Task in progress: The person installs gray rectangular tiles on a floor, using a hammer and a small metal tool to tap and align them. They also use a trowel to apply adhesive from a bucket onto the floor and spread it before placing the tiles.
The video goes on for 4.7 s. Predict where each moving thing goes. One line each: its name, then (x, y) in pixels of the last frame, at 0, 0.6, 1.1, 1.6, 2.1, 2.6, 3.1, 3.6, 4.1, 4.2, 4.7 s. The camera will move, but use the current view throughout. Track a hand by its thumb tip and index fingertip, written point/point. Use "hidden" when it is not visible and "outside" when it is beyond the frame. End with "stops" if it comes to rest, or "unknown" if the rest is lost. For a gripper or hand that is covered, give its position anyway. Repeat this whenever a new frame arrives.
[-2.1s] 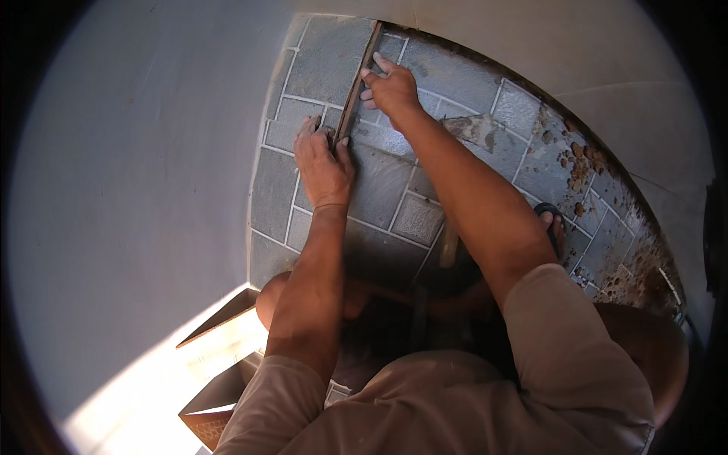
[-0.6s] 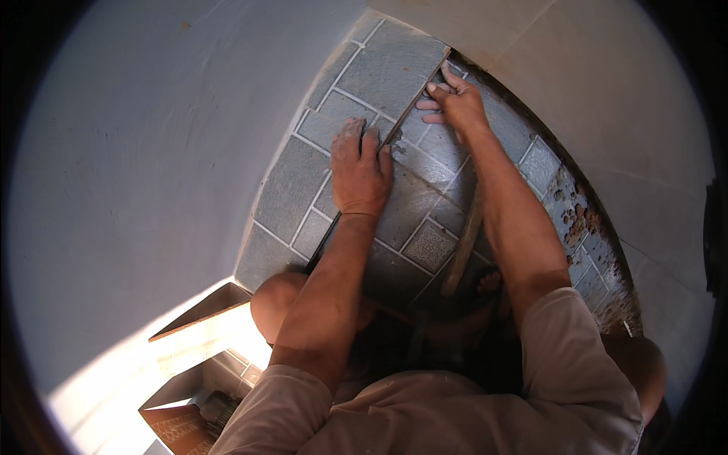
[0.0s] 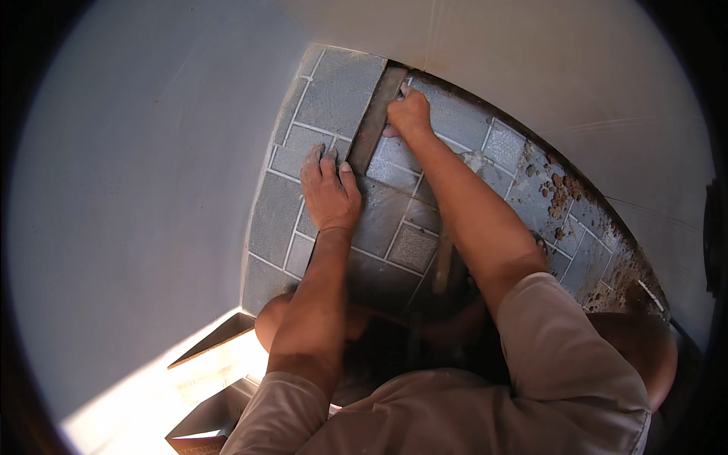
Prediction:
narrow cut tile strip: (377, 117) (482, 189) (540, 200) (550, 205) stops
wooden-handled hatchet hammer: (452, 225) (452, 225) (452, 225) (452, 225) (452, 225) (452, 225) (452, 225) (452, 225) (425, 210) (426, 205) (573, 306)
metal chisel with red grip: hidden hidden (634, 349) (634, 349) (634, 349) (629, 348) (631, 347) (633, 346) (633, 322) (633, 321) (659, 304)
left hand: (346, 167)/(334, 153) (331, 161)/(319, 146) (310, 146)/(294, 135) (307, 121)/(294, 113) (321, 126)/(316, 130) (308, 117)/(296, 100) (182, 168)/(164, 176) (360, 175)/(313, 170) (417, 195)/(390, 178) (417, 187)/(391, 173) (584, 267)/(571, 238)
right hand: (391, 105)/(397, 88) (489, 178)/(503, 167) (544, 193)/(558, 196) unknown

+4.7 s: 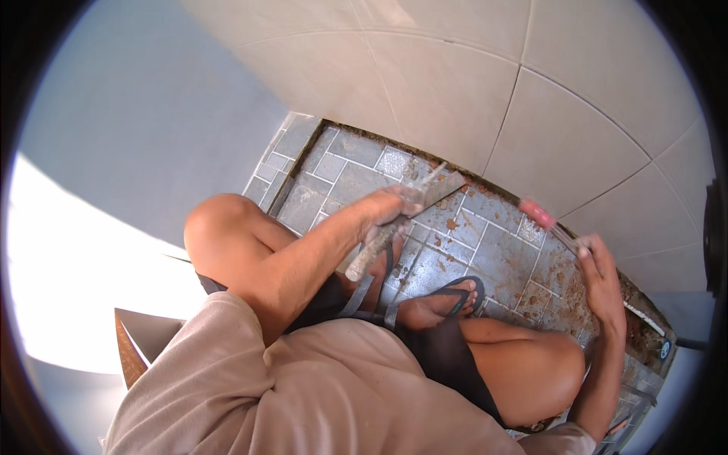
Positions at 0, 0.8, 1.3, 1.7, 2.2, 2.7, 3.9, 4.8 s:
wooden-handled hatchet hammer: (392, 222) (398, 215) (398, 216) (373, 196) (358, 192) (353, 191) (353, 183) (356, 182)
metal chisel with red grip: (562, 235) (406, 199) (312, 159) (312, 165) (339, 154) (334, 146) stops
left hand: (422, 207)/(421, 197) (422, 184)/(428, 201) (334, 170)/(337, 172) (324, 178)/(329, 173) (353, 168)/(358, 163) (349, 165)/(352, 160) (354, 160)/(355, 153) (351, 156)/(353, 152)
right hand: (584, 250)/(579, 254) (426, 177)/(417, 205) (393, 193)/(393, 199) (362, 190)/(368, 192) (362, 180)/(367, 179) (357, 183)/(368, 178) (361, 174)/(369, 174) (364, 173)/(366, 173)

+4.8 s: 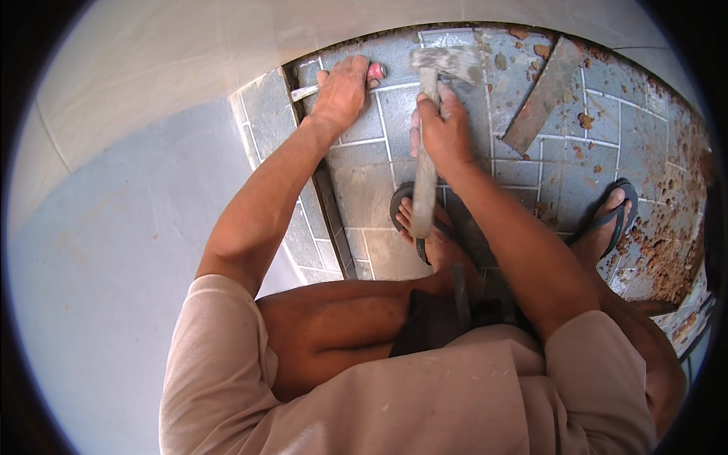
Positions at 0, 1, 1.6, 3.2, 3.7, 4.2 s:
right hand: (418, 98)/(416, 92) (418, 100)/(426, 85) (413, 98)/(422, 85) (419, 93)/(418, 88) (408, 92)/(409, 90) (402, 98)/(413, 78)

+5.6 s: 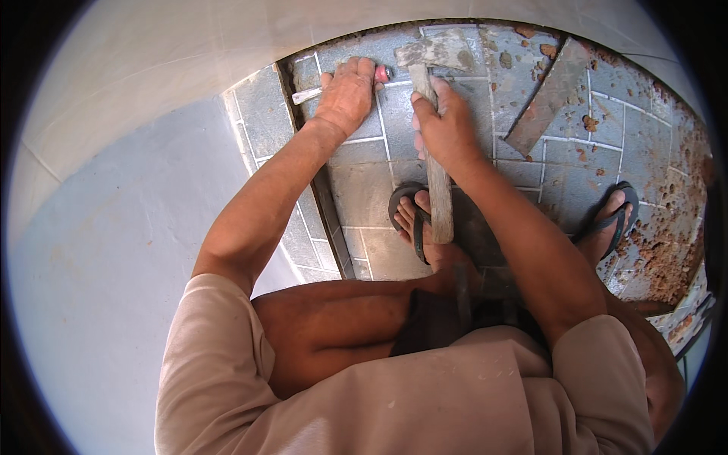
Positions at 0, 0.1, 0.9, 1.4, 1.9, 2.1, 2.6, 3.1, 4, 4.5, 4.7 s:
wooden-handled hatchet hammer: (432, 127) (430, 129) (427, 131) (424, 135) (426, 134) (427, 133) (425, 141) (430, 132) (430, 140) (422, 142) (408, 143)
right hand: (414, 97)/(421, 82) (411, 101)/(418, 86) (413, 104)/(415, 93) (414, 109)/(416, 100) (420, 106)/(420, 98) (421, 107)/(420, 99) (416, 112)/(414, 106) (416, 108)/(414, 102) (417, 120)/(424, 106) (413, 121)/(414, 110) (402, 124)/(406, 111)

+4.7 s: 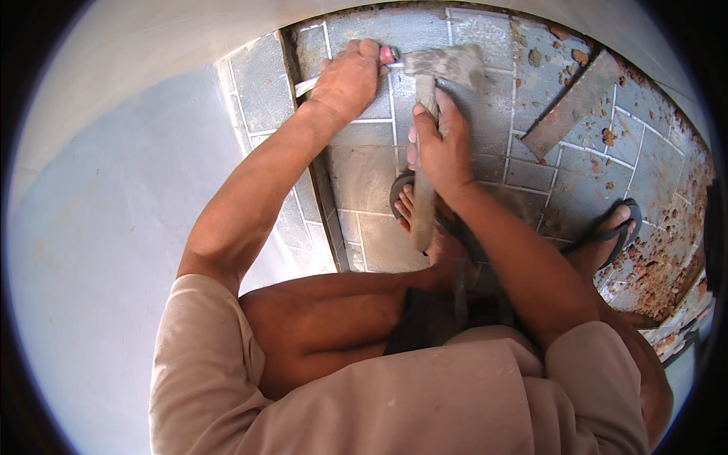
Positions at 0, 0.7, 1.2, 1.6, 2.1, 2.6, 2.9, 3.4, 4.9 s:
wooden-handled hatchet hammer: (424, 133) (433, 135) (440, 142) (473, 136) (463, 112) (463, 112) (463, 112) (482, 127) (447, 107)
metal chisel with red grip: (346, 72) (345, 73) (336, 77) (281, 88) (267, 105) (262, 110) (260, 112) (296, 107) (344, 42)
left hand: (381, 65)/(367, 52) (378, 69)/(365, 57) (368, 75)/(354, 60) (306, 74)/(289, 65) (294, 110)/(269, 91) (291, 113)/(268, 97) (290, 112)/(268, 96) (329, 82)/(317, 82) (392, 47)/(379, 35)
right hand: (415, 108)/(418, 94) (433, 98)/(430, 88) (423, 110)/(432, 90) (464, 101)/(477, 91) (362, 47)/(363, 45) (302, 46)/(310, 46) (313, 78)/(317, 74) (472, 94)/(486, 76) (442, 68)/(440, 66)

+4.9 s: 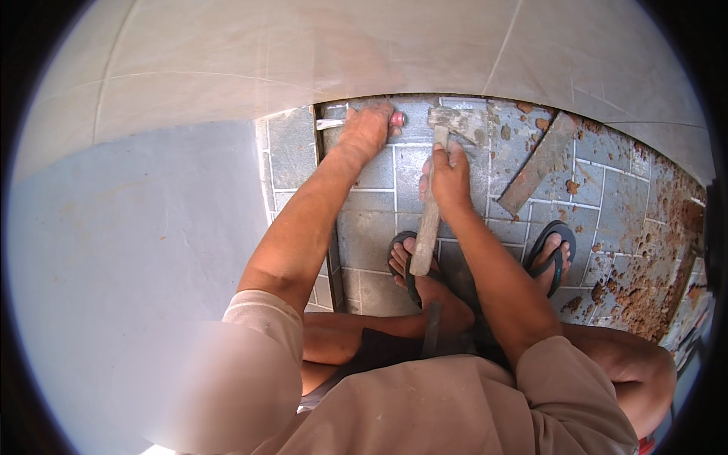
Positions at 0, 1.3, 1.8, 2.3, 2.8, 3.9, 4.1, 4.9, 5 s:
wooden-handled hatchet hammer: (436, 175) (422, 172) (430, 173) (423, 164) (427, 164) (420, 174) (419, 176) (420, 181) (431, 177)
right hand: (435, 147)/(433, 146) (422, 139)/(423, 135) (427, 147)/(424, 145) (420, 140)/(416, 139) (421, 138)/(418, 138) (413, 151)/(411, 147) (414, 149)/(415, 146) (422, 152)/(419, 153) (425, 151)/(421, 152)

